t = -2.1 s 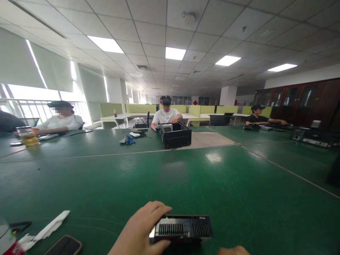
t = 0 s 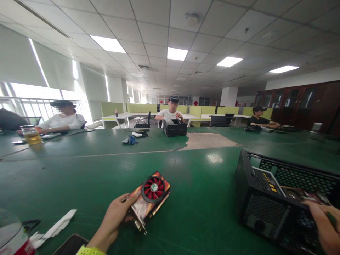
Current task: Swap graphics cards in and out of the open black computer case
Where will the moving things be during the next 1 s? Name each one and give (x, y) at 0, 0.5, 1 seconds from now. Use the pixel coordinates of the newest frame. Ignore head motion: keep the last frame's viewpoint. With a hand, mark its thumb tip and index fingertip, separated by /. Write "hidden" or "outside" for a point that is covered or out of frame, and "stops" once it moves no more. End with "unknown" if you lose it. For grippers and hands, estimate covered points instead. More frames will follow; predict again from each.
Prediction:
red and black graphics card with red fan: (150, 199) (137, 180) (139, 185)
left hand: (143, 191)/(140, 195) (132, 174)/(127, 178) (139, 187)/(129, 198)

